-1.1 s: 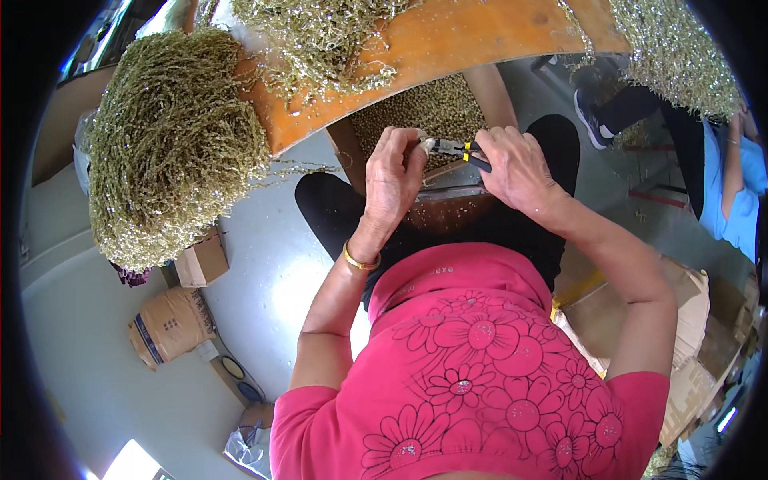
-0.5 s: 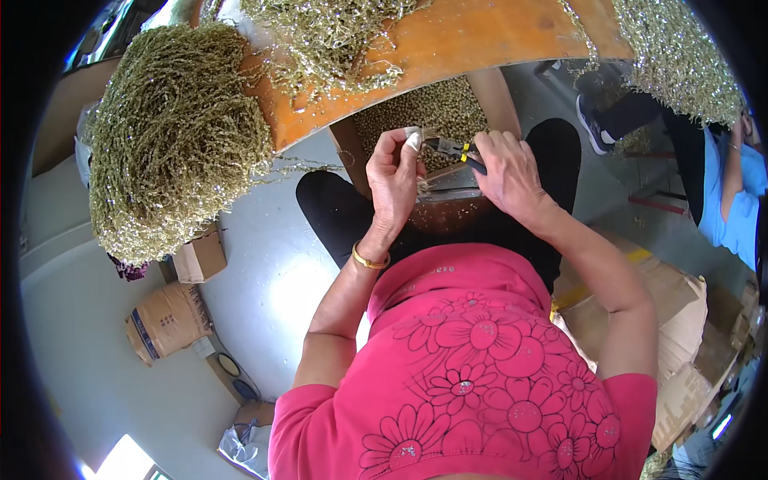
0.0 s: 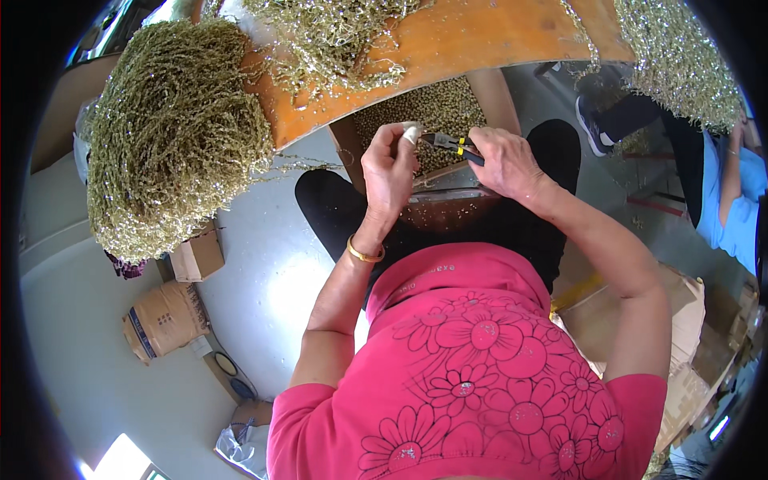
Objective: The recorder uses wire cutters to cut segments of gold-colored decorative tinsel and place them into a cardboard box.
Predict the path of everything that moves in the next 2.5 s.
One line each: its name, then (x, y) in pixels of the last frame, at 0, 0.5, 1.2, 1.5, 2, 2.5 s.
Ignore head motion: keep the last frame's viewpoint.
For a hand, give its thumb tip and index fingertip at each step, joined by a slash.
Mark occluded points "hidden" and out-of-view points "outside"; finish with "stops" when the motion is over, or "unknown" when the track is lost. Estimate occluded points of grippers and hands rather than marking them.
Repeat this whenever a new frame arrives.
black and yellow wire cutters: (456, 145) (455, 149) (455, 156) (452, 154) (444, 158) (451, 154)
small piece of gold tinsel: (419, 132) (407, 138) (409, 143) (407, 145) stops
left hand: (414, 133)/(416, 133) (395, 133)/(403, 131) (397, 141)/(400, 132) (399, 145)/(402, 135) (385, 141)/(392, 133) (386, 142)/(393, 130)
right hand: (475, 155)/(481, 144) (473, 164)/(483, 149) (472, 170)/(481, 152) (471, 170)/(480, 152) (457, 171)/(469, 161) (460, 169)/(469, 146)

